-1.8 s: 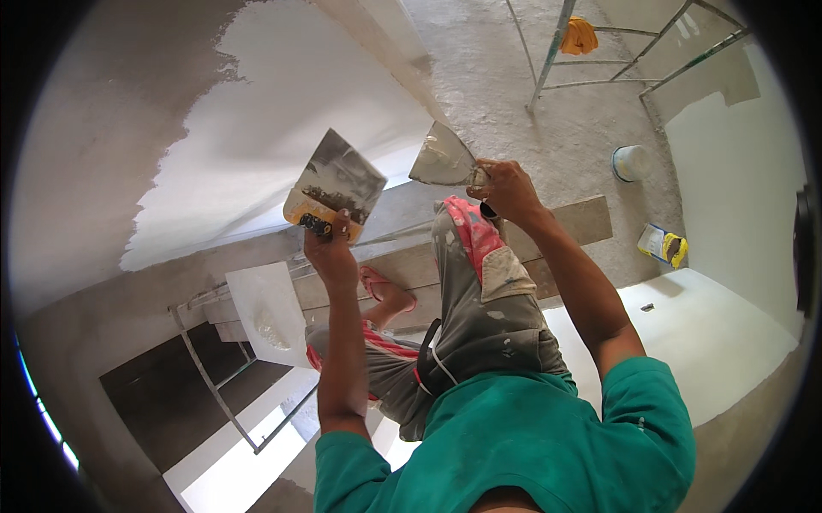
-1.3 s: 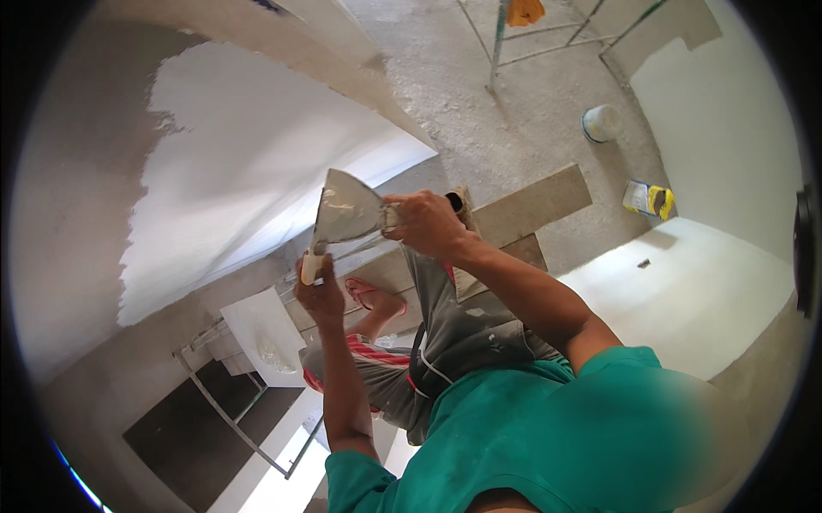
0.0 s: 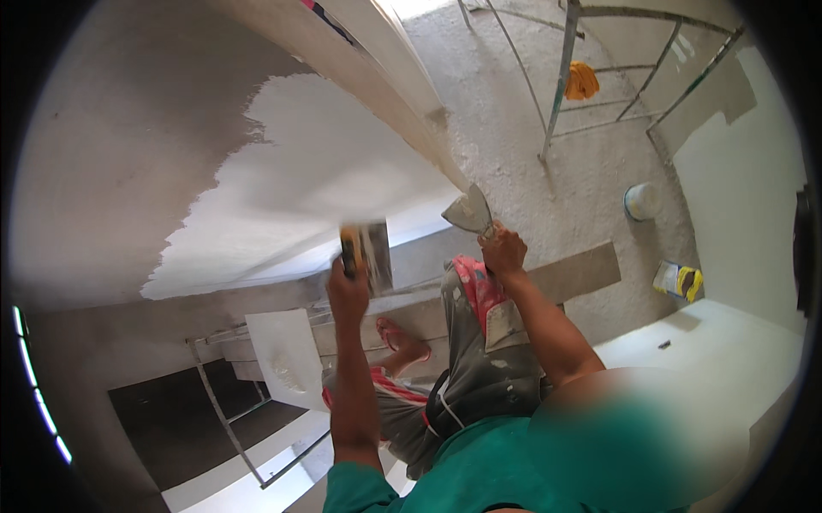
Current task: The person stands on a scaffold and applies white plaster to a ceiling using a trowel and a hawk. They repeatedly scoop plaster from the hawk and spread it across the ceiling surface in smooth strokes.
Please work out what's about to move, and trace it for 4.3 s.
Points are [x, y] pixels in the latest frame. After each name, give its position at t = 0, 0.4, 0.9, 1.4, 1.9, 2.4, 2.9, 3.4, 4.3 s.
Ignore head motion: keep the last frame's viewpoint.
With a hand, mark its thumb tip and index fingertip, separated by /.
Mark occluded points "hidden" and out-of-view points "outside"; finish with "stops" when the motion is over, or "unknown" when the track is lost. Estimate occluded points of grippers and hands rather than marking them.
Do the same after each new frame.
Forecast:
wide plastering trowel with yellow and black handle: [365, 255] [319, 112] [331, 106] [374, 123] [392, 143] [407, 212] [404, 218] [424, 156] [399, 196]
left hand: [361, 264]/[351, 260] [314, 105]/[296, 99] [327, 88]/[305, 85] [368, 114]/[351, 107] [390, 138]/[376, 130] [403, 230]/[393, 219] [401, 228]/[395, 219] [426, 169]/[420, 168] [395, 212]/[386, 205]

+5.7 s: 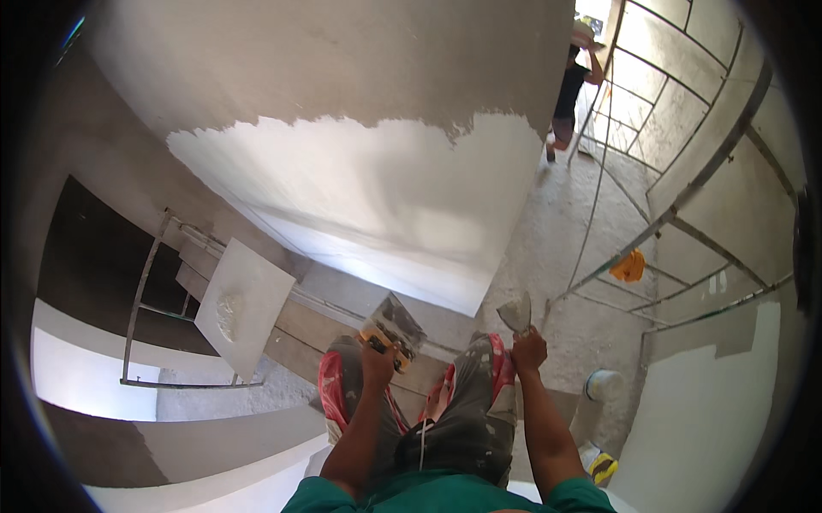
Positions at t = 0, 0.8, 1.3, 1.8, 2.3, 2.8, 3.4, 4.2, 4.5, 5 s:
wide plastering trowel with yellow and black handle: [392, 332] [372, 318] [379, 312] [263, 358] [264, 459] hidden hidden [191, 414] [207, 431] [223, 361]
triangular metal putty knife: [518, 315] [524, 312] [545, 332] [502, 348] [437, 283] [329, 63] outside [433, 64] [386, 321] [335, 358]
left hand: [397, 344]/[386, 337] [370, 328]/[363, 326] [376, 323]/[372, 323] [267, 369]/[267, 369] [268, 466]/[268, 468] [250, 377]/[249, 383] [238, 263]/[237, 265] [189, 416]/[192, 418] [205, 436]/[210, 440] [221, 371]/[221, 365]
right hand: [515, 335]/[524, 330] [523, 334]/[530, 329] [540, 350]/[548, 339] [504, 379]/[513, 355] [446, 323]/[457, 295] [346, 67]/[357, 39] outside [445, 83]/[444, 71] [395, 347]/[410, 324] [318, 393]/[345, 381]

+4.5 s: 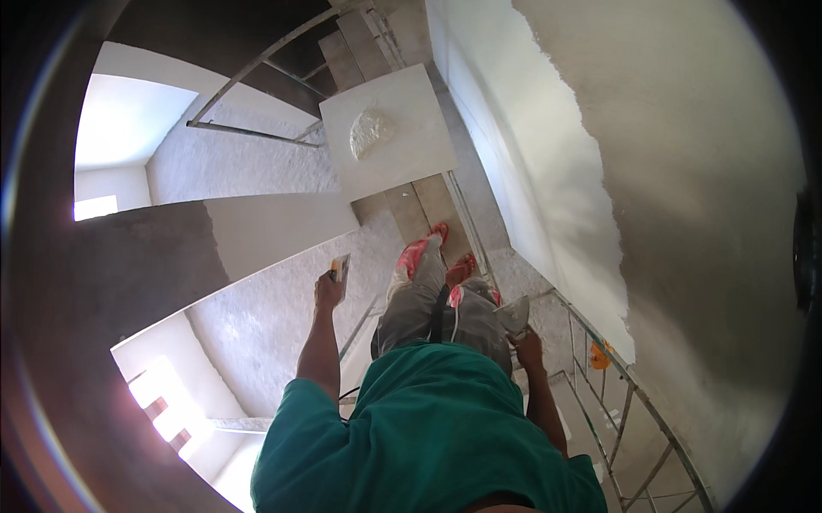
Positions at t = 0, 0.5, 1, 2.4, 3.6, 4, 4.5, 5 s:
wide plastering trowel with yellow and black handle: [340, 272] [367, 204] [384, 145] [409, 166] [413, 167] [396, 157] [383, 127] [391, 142]
triangular metal putty knife: [514, 318] [497, 342] [506, 223] [499, 206] [503, 212] [505, 216] [504, 218] [498, 214]
left hand: [340, 279]/[336, 277] [363, 214]/[363, 204] [380, 152]/[381, 143] [400, 167]/[403, 158] [403, 167]/[406, 157] [393, 160]/[396, 153] [385, 133]/[385, 129] [391, 149]/[391, 137]
right hand: [510, 336]/[520, 327] [489, 360]/[493, 351] [496, 236]/[503, 232] [495, 218]/[499, 216] [498, 224]/[503, 219] [500, 228]/[505, 224] [498, 230]/[504, 224] [494, 225]/[500, 219]

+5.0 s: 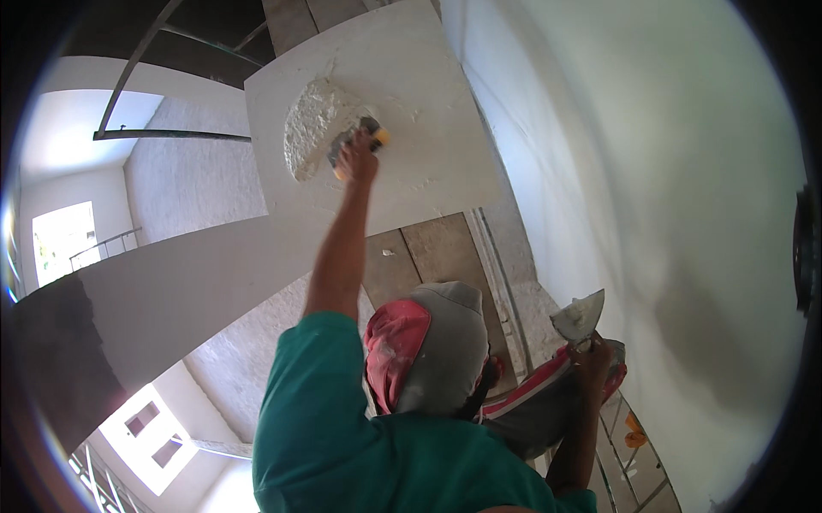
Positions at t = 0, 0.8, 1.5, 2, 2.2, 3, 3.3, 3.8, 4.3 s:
wide plastering trowel with yellow and black handle: [361, 141] [359, 142] [367, 125] [372, 184] [347, 126] [378, 174] [394, 192] [382, 163] [380, 170]
triangular metal putty knife: [579, 321] [580, 323] [575, 321] [571, 315] [575, 322] [576, 315] [572, 312] [563, 286] [462, 179]
left hand: [362, 156]/[362, 132] [362, 157]/[364, 147] [365, 143]/[369, 124] [367, 187]/[370, 170] [345, 140]/[347, 129] [372, 187]/[376, 171] [380, 198]/[383, 179] [377, 177]/[382, 164] [387, 201]/[369, 170]
right hand: [568, 348]/[580, 330] [571, 354]/[584, 335] [561, 353]/[575, 336] [565, 347]/[574, 330] [564, 351]/[574, 333] [570, 343]/[579, 326] [569, 343]/[576, 326] [558, 318]/[567, 306] [483, 222]/[492, 205]

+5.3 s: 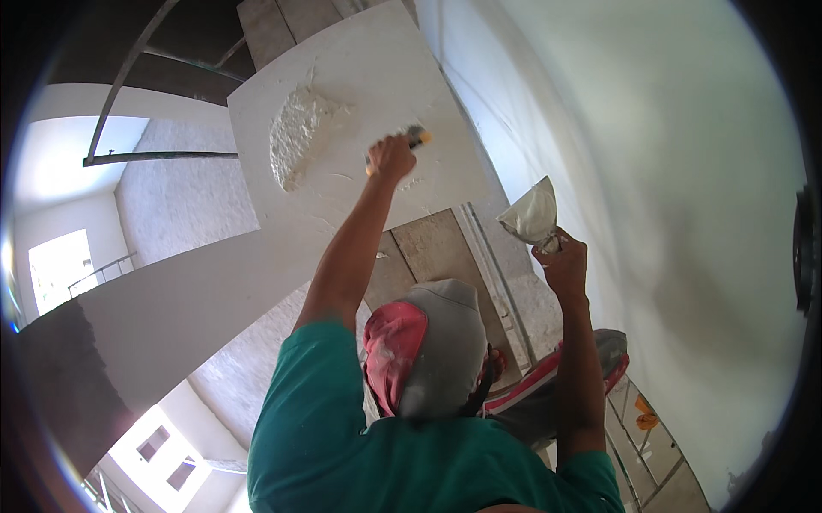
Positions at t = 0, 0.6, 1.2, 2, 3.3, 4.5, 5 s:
wide plastering trowel with yellow and black handle: [408, 141] [370, 153] [264, 68] hidden hidden hidden hidden
triangular metal putty knife: [534, 218] [465, 175] [782, 279] hidden hidden hidden hidden
left hand: [399, 151]/[403, 140] [366, 185]/[359, 161] [274, 111]/[319, 40] [642, 241]/[646, 222] unknown
right hand: [534, 248]/[543, 231] [480, 210]/[486, 193] [741, 400]/[762, 347] unknown

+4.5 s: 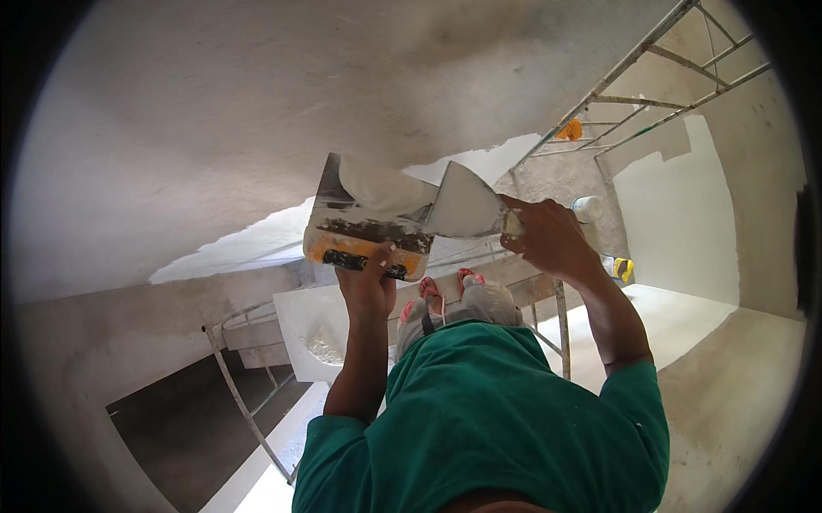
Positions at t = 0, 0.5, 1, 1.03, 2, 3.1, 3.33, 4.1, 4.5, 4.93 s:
wide plastering trowel with yellow and black handle: [371, 221] [407, 237] [359, 238] [359, 239] [471, 256] [481, 237] [436, 225] [364, 236] hidden hidden
triangular metal putty knife: [466, 208] [458, 222] [483, 211] [484, 212] [514, 167] [518, 172] [538, 146] [599, 63] [578, 57] [574, 52]
left hand: [388, 252]/[366, 224] [402, 258]/[410, 224] [364, 263]/[345, 241] [368, 268]/[351, 246] [455, 275]/[456, 248] [474, 262]/[454, 231] [451, 251]/[414, 221] [376, 257]/[343, 236] unknown
right hand: [510, 239]/[502, 196] [499, 243]/[484, 205] [519, 237]/[506, 203] [522, 236]/[508, 204] [533, 213]/[537, 190] [534, 189]/[525, 165] [556, 177]/[558, 147] [617, 92]/[622, 66] [597, 82]/[604, 57] [594, 80]/[605, 61]

